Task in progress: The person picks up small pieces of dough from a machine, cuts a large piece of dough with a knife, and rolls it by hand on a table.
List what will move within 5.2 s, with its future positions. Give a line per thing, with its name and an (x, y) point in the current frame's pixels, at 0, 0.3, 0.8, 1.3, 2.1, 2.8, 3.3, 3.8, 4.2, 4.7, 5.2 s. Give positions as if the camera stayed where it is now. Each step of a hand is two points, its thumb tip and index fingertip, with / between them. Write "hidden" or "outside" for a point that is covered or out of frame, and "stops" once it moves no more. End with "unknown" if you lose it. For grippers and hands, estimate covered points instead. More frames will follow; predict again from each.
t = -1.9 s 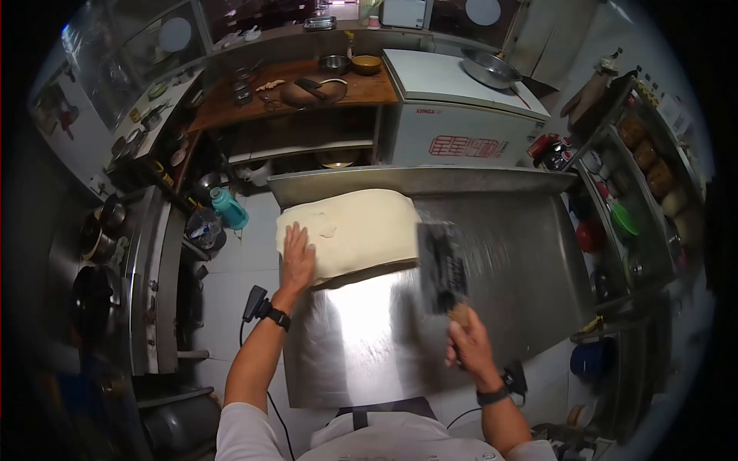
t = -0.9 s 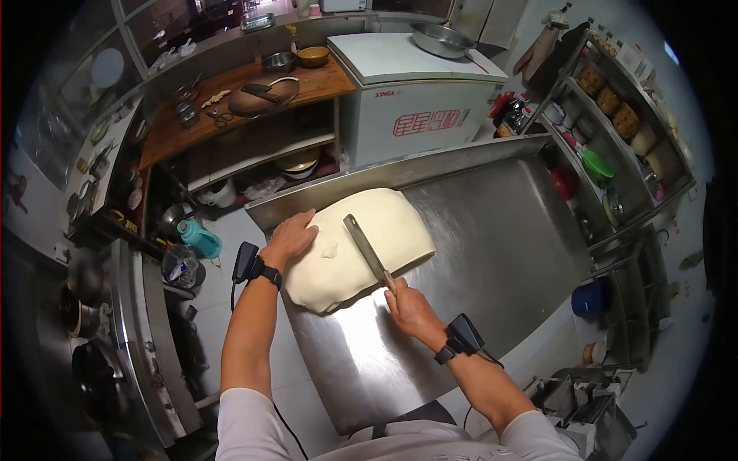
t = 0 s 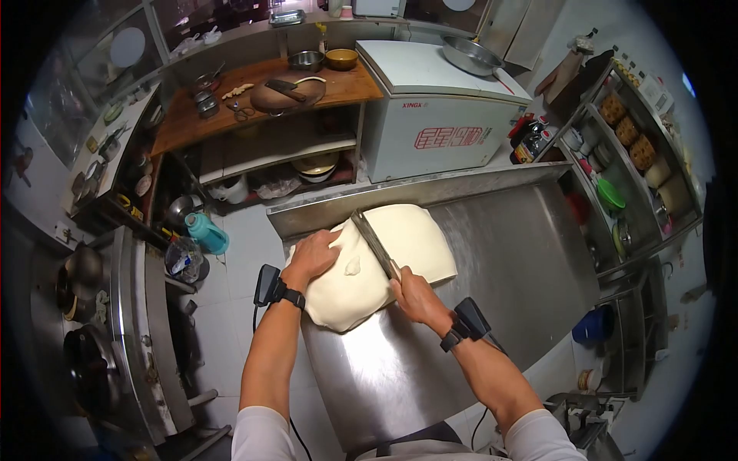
cleaver with wooden handle: (375, 244) (365, 241) (363, 245) (374, 263) (409, 339) (525, 256) (525, 233) stops
large piece of dough: (378, 260) (377, 261) (380, 261) (389, 260) (399, 256) (412, 253) (400, 254) (408, 254) (411, 266) (409, 260) (452, 302)
left hand: (338, 248)/(342, 235) (337, 261)/(338, 245) (329, 270)/(333, 252) (328, 271)/(333, 251) (321, 260)/(327, 232) (398, 245)/(377, 221) (382, 249)/(367, 227) (386, 241)/(370, 223) (391, 243)/(386, 227) (392, 248)/(379, 224) (459, 314)/(460, 299)
right hand: (393, 283)/(403, 282) (379, 271)/(390, 272) (378, 277)/(387, 278) (394, 305)/(403, 302) (429, 374)/(436, 370) (540, 284)/(546, 277) (453, 236)/(455, 215) (404, 226)/(405, 216) (425, 275)/(427, 255) (407, 237)/(394, 221) (467, 329)/(476, 309)

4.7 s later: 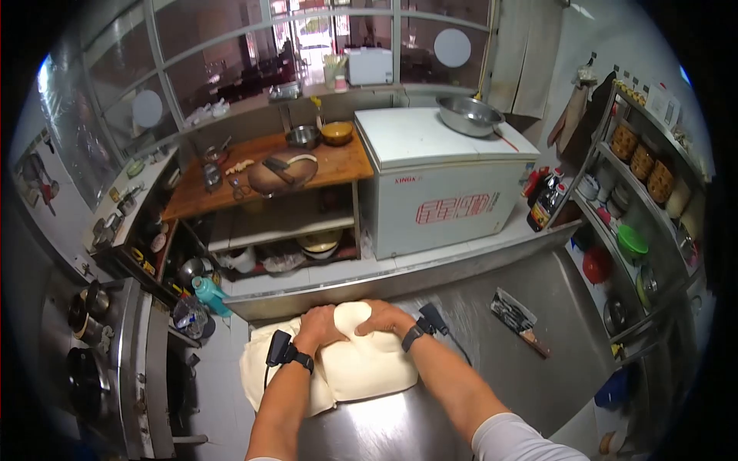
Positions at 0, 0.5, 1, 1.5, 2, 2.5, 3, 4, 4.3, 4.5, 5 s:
cleaver with wooden handle: (518, 318) (518, 318) (518, 318) (518, 318) (518, 318) (503, 316) (455, 299) (462, 298) stops
large piece of dough: (364, 355) (390, 407) (386, 450) (387, 447) (431, 440) (427, 439) (427, 442) (490, 448) (515, 416) (519, 416) (509, 410)
left hand: (347, 342)/(338, 316) (385, 423)/(386, 408) outside (354, 460)/(357, 455) outside (404, 432)/(388, 425) (401, 432)/(388, 426) (463, 446)/(453, 439) (494, 413)/(478, 416) (491, 417)/(460, 412) (518, 380)/(496, 372)
right hand: (357, 334)/(351, 315) (407, 435)/(416, 417) outside (435, 442)/(435, 425) (476, 388)/(482, 368) (526, 346)/(529, 336) (494, 300)/(491, 295) (521, 434)/(516, 417) (542, 396)/(538, 379) (536, 410)/(542, 376) (508, 405)/(513, 366)

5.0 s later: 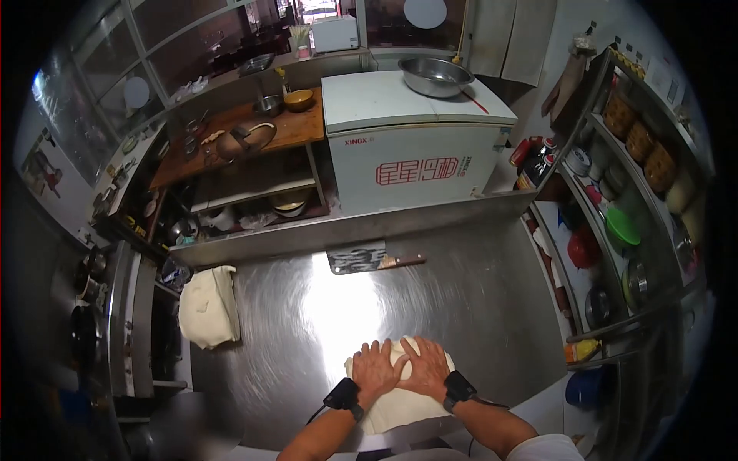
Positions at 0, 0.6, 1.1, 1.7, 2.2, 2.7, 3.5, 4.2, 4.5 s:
large piece of dough: (398, 386) (406, 399) (405, 419) (390, 373) (402, 410) (388, 361) (400, 364) (407, 388) (407, 357)
left hand: (406, 356)/(387, 341) (403, 368)/(385, 361) (402, 438)/(397, 430) (376, 337)/(369, 341) (405, 422)/(397, 413) (377, 331)/(371, 335) (411, 350)/(408, 341) (435, 398)/(433, 383) (432, 339)/(428, 328)
right hand: (394, 380)/(405, 340) (405, 396)/(413, 356) (404, 449)/(401, 434) (379, 356)/(380, 343) (405, 432)/(398, 416) (383, 341)/(383, 334) (409, 356)/(409, 350) (433, 408)/(434, 396) (433, 342)/(433, 336)

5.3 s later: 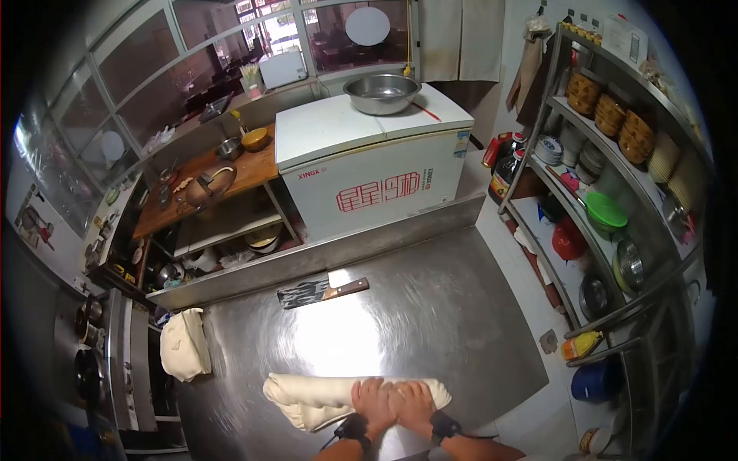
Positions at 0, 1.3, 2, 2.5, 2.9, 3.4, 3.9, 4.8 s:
large piece of dough: (355, 398) (359, 361) (365, 366) (400, 377) (394, 358) (404, 376) (387, 356) (347, 372)
left hand: (393, 398)/(389, 385) (408, 313)/(404, 321) (426, 334)/(421, 340) (435, 363)/(425, 370) (411, 343)/(399, 336) (412, 359)/(397, 355) (435, 335)/(427, 341) (293, 390)/(279, 387)
right hand: (391, 406)/(390, 393) (410, 334)/(414, 318) (427, 355)/(426, 338) (429, 394)/(431, 375) (415, 345)/(418, 340) (416, 364)/(420, 359) (439, 347)/(438, 337) (428, 364)/(437, 345)

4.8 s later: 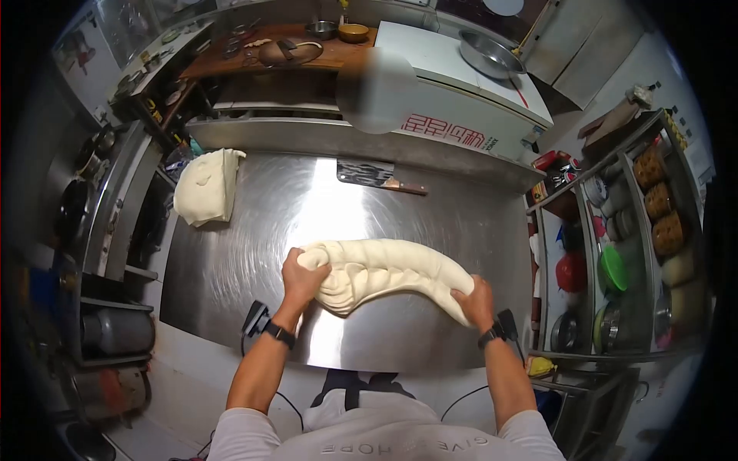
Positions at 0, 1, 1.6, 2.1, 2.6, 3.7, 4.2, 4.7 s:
large piece of dough: (386, 267) (380, 329) (376, 302) (376, 338) (364, 304) (347, 299) (341, 325) (351, 296)
left hand: (326, 265)/(311, 257) (354, 346)/(347, 325) (347, 266)/(341, 273) (336, 350)/(334, 336) (330, 265)/(322, 272) (306, 254)/(301, 260) (292, 336)/(292, 324) (300, 259)/(298, 265)
right hand: (455, 293)/(469, 279) (352, 363)/(352, 326) (348, 277)/(354, 275) (323, 364)/(326, 356) (326, 278)/(332, 280) (303, 268)/(310, 270) (275, 330)/(281, 315) (299, 267)/(309, 261)

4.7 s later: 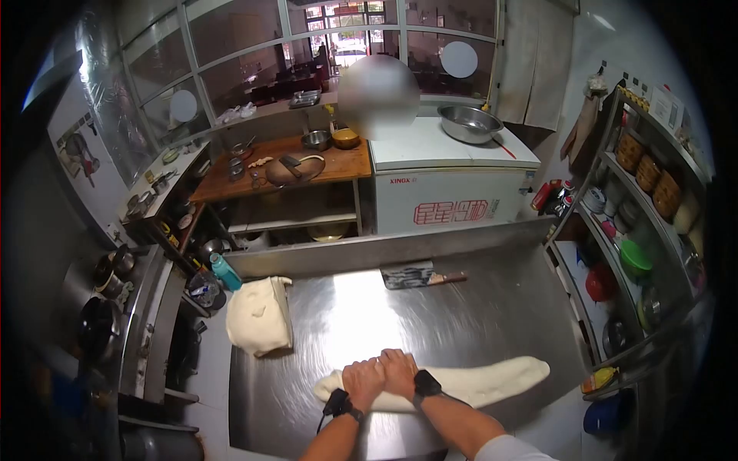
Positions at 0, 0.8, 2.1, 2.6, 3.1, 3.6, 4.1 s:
large piece of dough: (432, 386) (434, 381) (451, 387) (443, 381) (455, 397) (447, 374) (461, 394)
left hand: (378, 367)/(375, 373) (391, 363)/(387, 371) (420, 384)/(414, 391) (430, 369)/(425, 377) (450, 389)/(444, 397) (449, 357)/(444, 367) (477, 388)/(470, 392)
right hand: (378, 375)/(384, 367) (393, 373)/(393, 368) (429, 402)/(435, 391) (431, 376)/(434, 374) (457, 407)/(461, 398) (450, 366)/(451, 362) (475, 401)/(481, 397)

